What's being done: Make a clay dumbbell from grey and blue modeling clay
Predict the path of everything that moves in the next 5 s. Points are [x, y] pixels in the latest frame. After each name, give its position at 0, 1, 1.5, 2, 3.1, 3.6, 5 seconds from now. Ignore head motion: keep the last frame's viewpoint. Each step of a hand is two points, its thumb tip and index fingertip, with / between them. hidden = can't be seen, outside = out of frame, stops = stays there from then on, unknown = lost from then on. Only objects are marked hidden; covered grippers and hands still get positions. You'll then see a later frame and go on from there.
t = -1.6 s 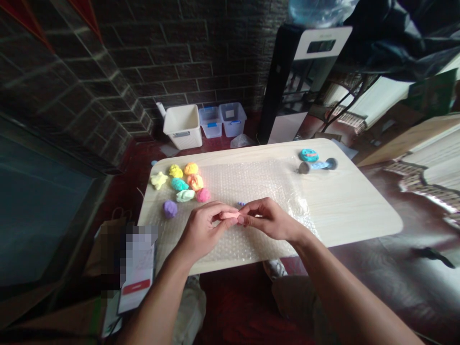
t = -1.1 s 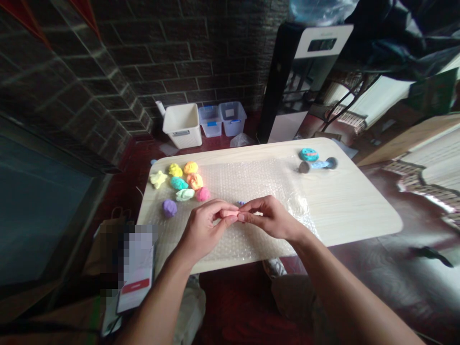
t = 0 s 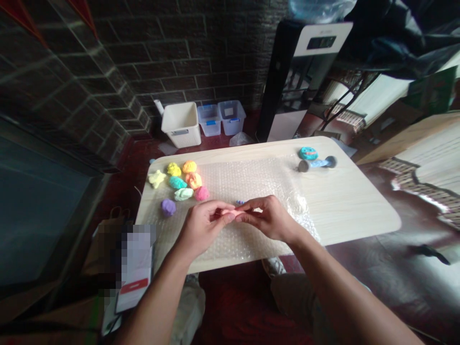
pink clay roll: [231, 212] [232, 213] [232, 213] [231, 212] [230, 209] [230, 208] [222, 202]
left hand: [235, 214]/[235, 208] [234, 214]/[236, 213] [235, 214]/[237, 212] [233, 213]/[236, 211] [234, 209]/[236, 208] [235, 210]/[233, 205] [210, 180]/[217, 186]
right hand: [235, 219]/[232, 216] [234, 221]/[228, 218] [235, 219]/[230, 216] [237, 218]/[233, 215] [235, 219]/[233, 211] [237, 216]/[235, 215] [218, 222]/[227, 225]

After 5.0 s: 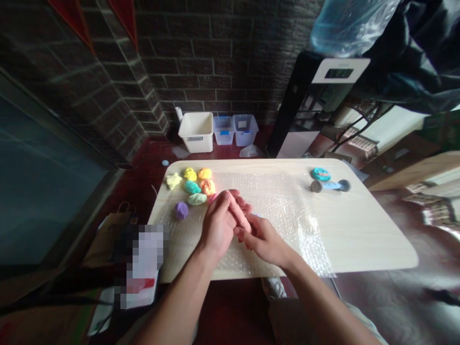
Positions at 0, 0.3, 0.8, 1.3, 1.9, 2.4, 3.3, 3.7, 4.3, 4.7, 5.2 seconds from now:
pink clay roll: [239, 213] [217, 220] [206, 225] [202, 226] [210, 226] [208, 216] [210, 231] [221, 203] [208, 202] [208, 204] [212, 204]
left hand: [233, 190]/[236, 196] [198, 179]/[203, 205] [188, 179]/[189, 204] [188, 189]/[182, 208] [190, 189]/[183, 209] [187, 182]/[197, 197] [185, 184]/[187, 213] [220, 192]/[227, 193] [204, 185]/[208, 187] [201, 184]/[207, 187] [208, 189]/[209, 191]
right hand: [232, 231]/[239, 236] [218, 238]/[230, 246] [208, 247]/[221, 258] [202, 245]/[215, 255] [214, 244]/[225, 253] [220, 238]/[229, 248] [212, 242]/[222, 255] [230, 224]/[230, 231] [224, 223]/[224, 231] [227, 224]/[226, 242] [257, 210]/[258, 204]

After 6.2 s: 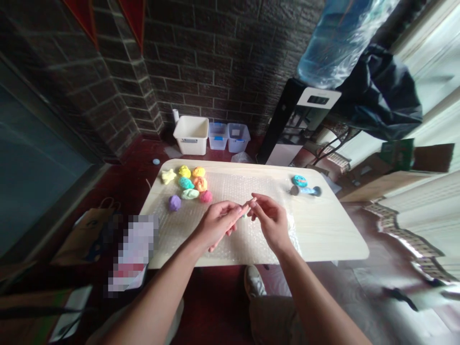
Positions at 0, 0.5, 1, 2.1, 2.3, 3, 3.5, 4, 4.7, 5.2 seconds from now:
pink clay roll: [232, 223] [229, 217] [236, 206] [243, 210] [244, 209] [245, 210] [244, 209] [244, 208] [243, 207] [240, 206]
left hand: [244, 207]/[243, 215] [244, 201]/[244, 214] [241, 201]/[241, 211] [245, 210]/[247, 221] [246, 211]/[249, 222] [249, 212]/[249, 222] [248, 211]/[250, 219] [247, 208]/[247, 219] [246, 208]/[246, 213] [242, 207]/[246, 206]
right hand: [251, 202]/[252, 195] [244, 200]/[245, 194] [241, 204]/[240, 198] [247, 207]/[243, 206] [249, 208]/[243, 208] [251, 204]/[238, 203] [248, 206]/[235, 201] [254, 203]/[239, 198] [244, 207]/[241, 202] [244, 207]/[241, 196]

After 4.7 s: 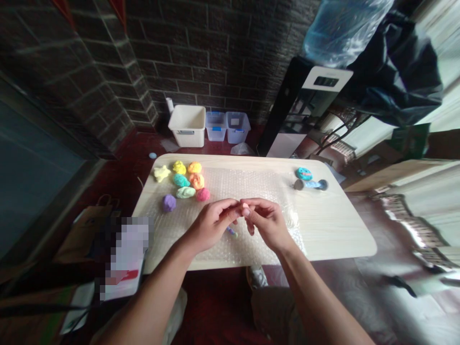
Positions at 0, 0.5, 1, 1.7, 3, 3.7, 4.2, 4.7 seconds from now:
pink clay roll: [242, 209] [240, 208] [237, 207] [240, 208] [247, 217] [231, 230] [244, 217] [246, 220]
left hand: [246, 211]/[246, 215] [242, 209]/[246, 207] [241, 211]/[242, 198] [242, 211]/[241, 218] [249, 217]/[253, 223] [245, 217]/[245, 220] [248, 217]/[248, 224] [250, 223]/[244, 231]
right hand: [243, 210]/[240, 203] [244, 210]/[241, 197] [244, 206]/[242, 203] [241, 208]/[239, 203] [252, 207]/[234, 200] [250, 216]/[242, 211] [249, 214]/[248, 217] [246, 226]/[247, 221]

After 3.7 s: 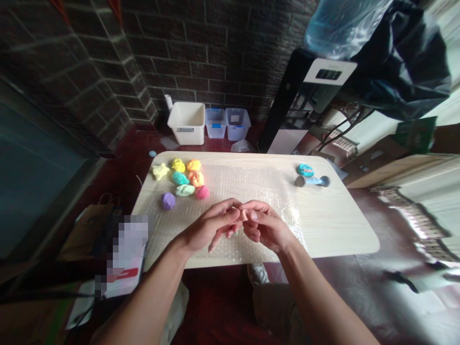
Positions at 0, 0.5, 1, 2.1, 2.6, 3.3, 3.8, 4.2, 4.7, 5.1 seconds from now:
pink clay roll: [230, 228] [243, 215] [246, 218] [248, 211] [245, 212] [245, 212] [244, 211] [246, 212] [250, 213] [244, 210]
left hand: [244, 215]/[245, 218] [247, 215]/[248, 222] [249, 221]/[243, 229] [249, 215]/[248, 219] [250, 214]/[247, 219] [248, 212]/[249, 216] [248, 213]/[247, 216] [250, 214]/[248, 219] [252, 214]/[252, 219] [249, 211]/[248, 215]
right hand: [250, 214]/[241, 209] [248, 212]/[248, 215] [246, 224]/[247, 219] [251, 202]/[243, 208] [255, 206]/[245, 209] [255, 209]/[244, 208] [251, 208]/[242, 209] [253, 205]/[246, 213] [253, 201]/[244, 211] [254, 208]/[241, 207]

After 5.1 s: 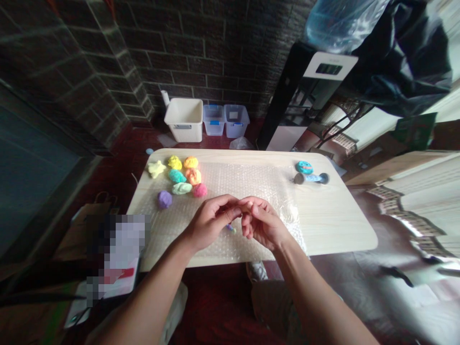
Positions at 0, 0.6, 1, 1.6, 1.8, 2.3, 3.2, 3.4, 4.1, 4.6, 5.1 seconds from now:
left hand: [247, 210]/[246, 214] [245, 210]/[246, 215] [243, 208]/[246, 211] [244, 208]/[242, 217] [241, 207]/[239, 222] [240, 206]/[239, 222] [247, 210]/[243, 215] [246, 209]/[242, 215] [247, 212]/[246, 215] [246, 215]/[242, 218] [248, 213]/[244, 213]

